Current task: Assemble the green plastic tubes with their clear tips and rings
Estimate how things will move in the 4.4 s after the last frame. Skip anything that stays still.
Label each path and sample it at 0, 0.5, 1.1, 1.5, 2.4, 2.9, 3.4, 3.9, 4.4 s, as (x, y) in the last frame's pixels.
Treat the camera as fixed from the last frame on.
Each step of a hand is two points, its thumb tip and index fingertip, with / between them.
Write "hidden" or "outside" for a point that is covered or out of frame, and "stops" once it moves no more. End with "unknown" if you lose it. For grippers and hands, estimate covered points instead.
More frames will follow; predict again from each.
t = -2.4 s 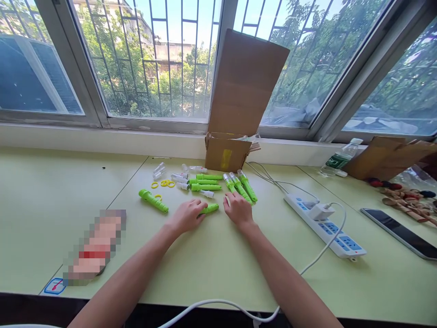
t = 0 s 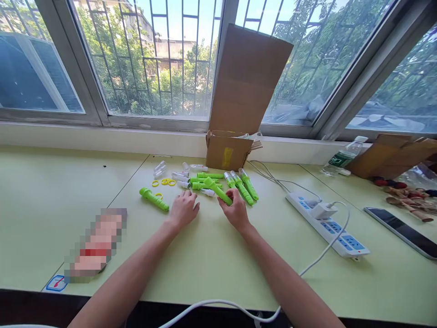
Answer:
green plastic tube: (218, 191) (217, 192) (218, 192) (218, 192) (216, 191) (208, 199) (210, 199) (210, 203) (212, 204)
yellow plastic ring: (159, 195) (159, 194) (181, 191) (196, 189) (192, 191) (194, 195) (196, 191) (202, 197) (206, 200)
left hand: (198, 204)/(196, 200) (174, 199)/(174, 193) (184, 200)/(194, 196) (192, 197)/(198, 193) (192, 191)/(192, 193) (195, 192)/(194, 192) (201, 197)/(198, 190) (206, 202)/(200, 199) (209, 206)/(205, 203)
right hand: (220, 199)/(226, 196) (219, 200)/(225, 197) (219, 200)/(224, 197) (219, 200)/(225, 197) (220, 200)/(220, 198) (215, 206)/(214, 201) (214, 208)/(211, 198) (213, 211)/(211, 193) (211, 209)/(206, 195)

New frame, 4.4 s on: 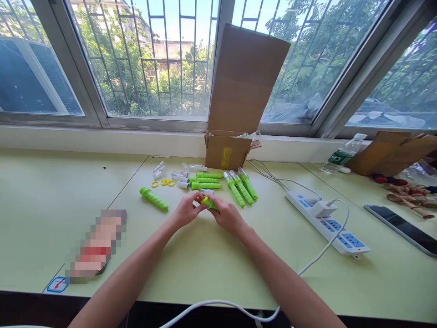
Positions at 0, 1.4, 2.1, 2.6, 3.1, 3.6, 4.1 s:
green plastic tube: (211, 204) (214, 200) (214, 197) (229, 190) (214, 198) (211, 200) (207, 200)
yellow plastic ring: (204, 200) (209, 196) (210, 193) (227, 184) (208, 193) (204, 192) (201, 191)
left hand: (208, 205)/(204, 203) (208, 203)/(207, 201) (207, 201)/(208, 197) (202, 199)/(200, 192) (203, 201)/(202, 197) (199, 199)/(199, 195) (197, 198)/(197, 198)
right hand: (211, 209)/(205, 195) (211, 205)/(209, 189) (210, 205)/(210, 188) (225, 194)/(227, 193) (213, 204)/(211, 192) (213, 210)/(210, 190) (210, 211)/(207, 190)

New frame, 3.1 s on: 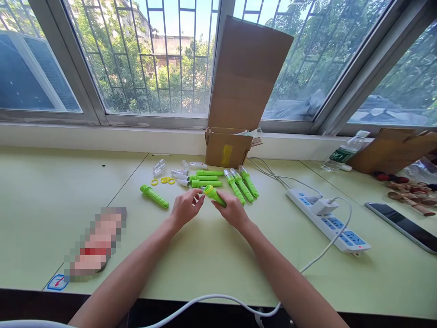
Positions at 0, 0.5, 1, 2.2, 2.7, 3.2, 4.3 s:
yellow plastic ring: (209, 190) (205, 189) (202, 189) stops
left hand: (203, 199)/(203, 195) (200, 196)/(200, 193) (198, 196)/(198, 196) (195, 195)/(195, 197) (194, 196)/(194, 199) (196, 200)/(195, 204) (198, 197)/(198, 196)

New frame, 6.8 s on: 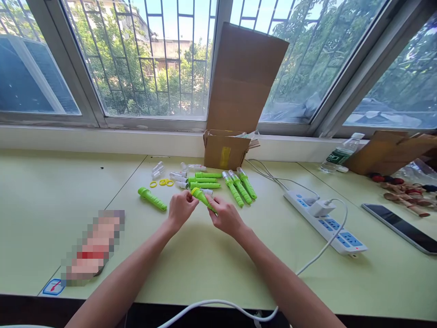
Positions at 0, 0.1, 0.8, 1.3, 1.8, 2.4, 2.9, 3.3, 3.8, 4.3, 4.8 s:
green plastic tube: (203, 200) (204, 199) (215, 193) (204, 198) (208, 196) (206, 198) (202, 200) (204, 196) stops
yellow plastic ring: (195, 191) (196, 191) (208, 187) (196, 191) (202, 190) (198, 191) stops
left hand: (194, 199)/(193, 203) (194, 199)/(192, 202) (199, 197)/(199, 198) (195, 198)/(194, 203) (198, 203)/(199, 207) (196, 197)/(195, 201) (193, 202)/(192, 205) (205, 208)/(204, 212) (196, 197)/(195, 198) stops
right hand: (211, 210)/(205, 195) (211, 210)/(205, 195) (219, 201)/(219, 189) (211, 208)/(208, 195) (212, 206)/(210, 195) (211, 206)/(210, 195) (212, 209)/(205, 199) (212, 207)/(210, 195) (215, 205)/(210, 194) (221, 203)/(211, 194) (219, 203)/(209, 196)

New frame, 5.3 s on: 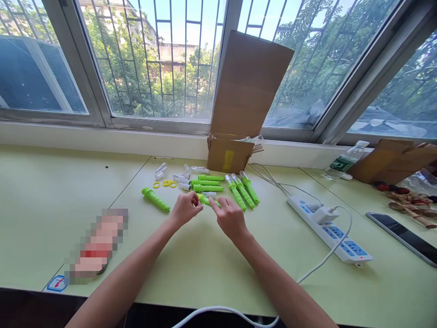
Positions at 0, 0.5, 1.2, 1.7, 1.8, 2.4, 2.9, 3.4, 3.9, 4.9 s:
yellow plastic ring: (201, 198) (203, 191) (199, 195) (203, 191) (202, 190) (202, 189) (201, 188) (199, 191) (201, 188) (206, 188)
left hand: (199, 205)/(199, 205) (204, 199)/(202, 198) (198, 203)/(197, 205) (202, 200)/(202, 197) (201, 196)/(199, 191) (201, 194)/(199, 188) (200, 196)/(199, 195) (198, 200)/(198, 201) (202, 198)/(201, 195) (205, 197)/(203, 192)
right hand: (221, 206)/(210, 199) (220, 205)/(218, 194) (221, 206)/(210, 198) (225, 204)/(217, 193) (224, 203)/(217, 192) (215, 206)/(213, 194) (216, 205)/(214, 194) (217, 207)/(209, 197) (218, 203)/(214, 193) (222, 203)/(216, 193)

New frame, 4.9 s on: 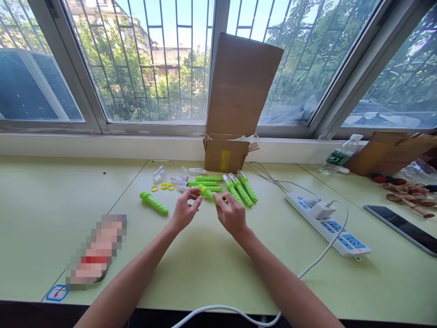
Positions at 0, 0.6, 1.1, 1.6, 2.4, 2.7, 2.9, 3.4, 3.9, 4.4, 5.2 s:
green plastic tube: (208, 194) (209, 200) (209, 200) (209, 201) (209, 203) (209, 200) (208, 200) (207, 201) (210, 205) (206, 201) (212, 210)
yellow plastic ring: (203, 190) (201, 195) (201, 198) (200, 199) (200, 197) (199, 193) (198, 194) (199, 191) (202, 194) (201, 192) (203, 196)
right hand: (220, 203)/(213, 194) (212, 206)/(212, 197) (213, 205)/(211, 198) (214, 205)/(212, 199) (211, 209)/(210, 201) (211, 207)/(208, 200) (210, 207)/(207, 203) (210, 203)/(209, 212) (208, 205)/(204, 207) (207, 205)/(205, 211) (211, 204)/(205, 207)

